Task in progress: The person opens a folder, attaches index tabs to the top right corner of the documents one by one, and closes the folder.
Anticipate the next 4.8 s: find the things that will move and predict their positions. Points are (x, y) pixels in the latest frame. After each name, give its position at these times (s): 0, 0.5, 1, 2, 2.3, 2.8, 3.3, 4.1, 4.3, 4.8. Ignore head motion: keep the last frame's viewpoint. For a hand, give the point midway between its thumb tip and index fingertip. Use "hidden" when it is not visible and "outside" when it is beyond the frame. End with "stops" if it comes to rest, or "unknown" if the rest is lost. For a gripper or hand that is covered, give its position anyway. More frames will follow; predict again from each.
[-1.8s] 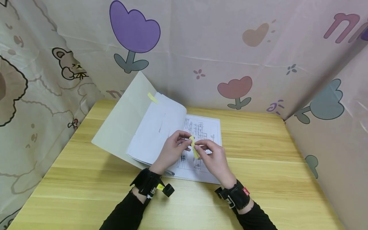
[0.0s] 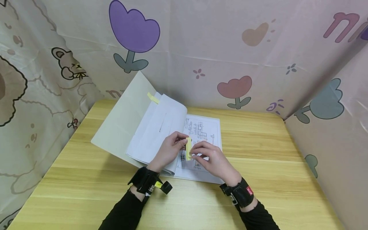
pad of yellow index tabs: (189, 149) (190, 152) (191, 156) (192, 159) (193, 160) (211, 174) (215, 189) (211, 189) stops
single yellow index tab: hidden (192, 148) (197, 148) (202, 145) (211, 138) (221, 133) (220, 132) (222, 126) (222, 125) (220, 127)
left hand: (184, 140) (186, 142) (188, 146) (190, 150) (193, 151) (203, 173) (205, 191) (210, 151) (207, 137) (207, 134)
right hand: (188, 159) (192, 155) (197, 149) (206, 145) (214, 141) (220, 138) (220, 136) (222, 129) (222, 127) (219, 129)

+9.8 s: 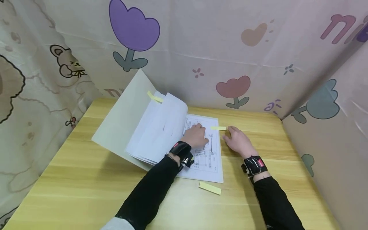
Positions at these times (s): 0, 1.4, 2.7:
cream folder with documents: (156, 134) (164, 134) (197, 140)
left hand: (202, 135) (106, 122) (179, 151)
right hand: (223, 132) (214, 163) (228, 153)

